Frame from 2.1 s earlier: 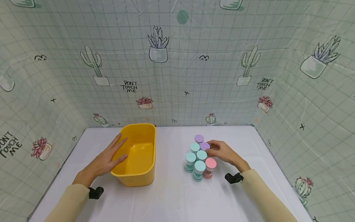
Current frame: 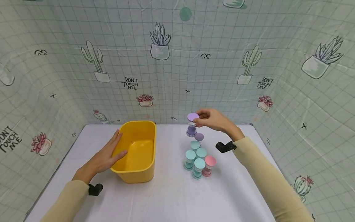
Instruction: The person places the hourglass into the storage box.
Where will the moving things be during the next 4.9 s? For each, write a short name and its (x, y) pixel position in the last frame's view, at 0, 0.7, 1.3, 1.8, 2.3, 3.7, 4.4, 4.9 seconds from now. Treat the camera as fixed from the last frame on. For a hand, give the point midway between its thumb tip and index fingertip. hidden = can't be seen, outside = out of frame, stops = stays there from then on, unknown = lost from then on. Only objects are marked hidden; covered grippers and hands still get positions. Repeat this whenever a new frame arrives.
yellow storage box: (135, 151) (135, 151) (135, 151) (137, 154) (140, 158) stops
purple hourglass: (192, 125) (159, 118) (142, 125) (140, 132) (140, 138) (141, 144) stops
left hand: (127, 141) (128, 142) (128, 143) (129, 145) (132, 149) stops
right hand: (195, 119) (160, 110) (141, 118) (140, 125) (139, 133) (141, 139) (142, 137) (170, 117)

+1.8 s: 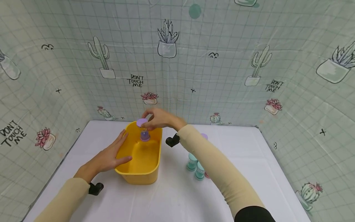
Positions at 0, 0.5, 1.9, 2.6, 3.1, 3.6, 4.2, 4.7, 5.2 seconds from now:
purple hourglass: (144, 130) (144, 137) (145, 143) stops
right hand: (144, 123) (143, 131) (144, 137) (145, 136) (175, 117) (203, 118) (205, 132) (204, 135) (204, 137)

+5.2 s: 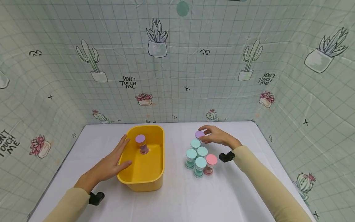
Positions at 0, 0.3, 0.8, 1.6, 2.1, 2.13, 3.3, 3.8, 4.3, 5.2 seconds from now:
purple hourglass: (200, 138) (200, 137) (199, 137) (194, 130) (178, 121) (176, 121) (151, 138) (150, 143) (150, 146) (152, 144)
right hand: (200, 134) (200, 135) (200, 135) (194, 125) (178, 116) (176, 116) (149, 133) (149, 138) (150, 142) (151, 138)

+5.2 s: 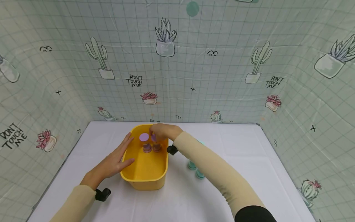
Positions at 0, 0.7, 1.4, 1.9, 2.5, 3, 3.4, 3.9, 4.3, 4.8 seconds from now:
mint green hourglass: (199, 147) (199, 147) (199, 147) (199, 147) (199, 147) (198, 147) (194, 145) (188, 136) (183, 129) (164, 125)
right hand: (155, 137) (166, 125) (195, 135) (198, 141) (198, 144) (197, 145) (194, 141) (188, 129) (183, 121) (164, 118)

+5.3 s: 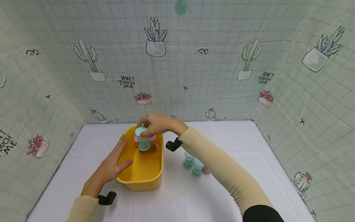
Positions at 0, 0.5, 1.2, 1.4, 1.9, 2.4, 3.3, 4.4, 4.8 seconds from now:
mint green hourglass: (143, 139) (141, 149) (140, 153) stops
right hand: (141, 132) (139, 144) (138, 150) (138, 150) (136, 150) (137, 141) (190, 134) (199, 151) (199, 152)

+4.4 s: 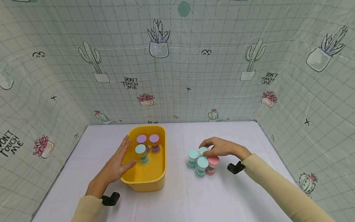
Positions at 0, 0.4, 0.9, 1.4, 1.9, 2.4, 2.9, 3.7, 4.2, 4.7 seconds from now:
mint green hourglass: (204, 153) (203, 153) (202, 152) (204, 147) (201, 133) (177, 126) (154, 135) (151, 149) (153, 152) (154, 154)
right hand: (202, 151) (202, 152) (202, 150) (203, 142) (199, 128) (175, 120) (151, 130) (149, 147) (151, 150) (152, 153)

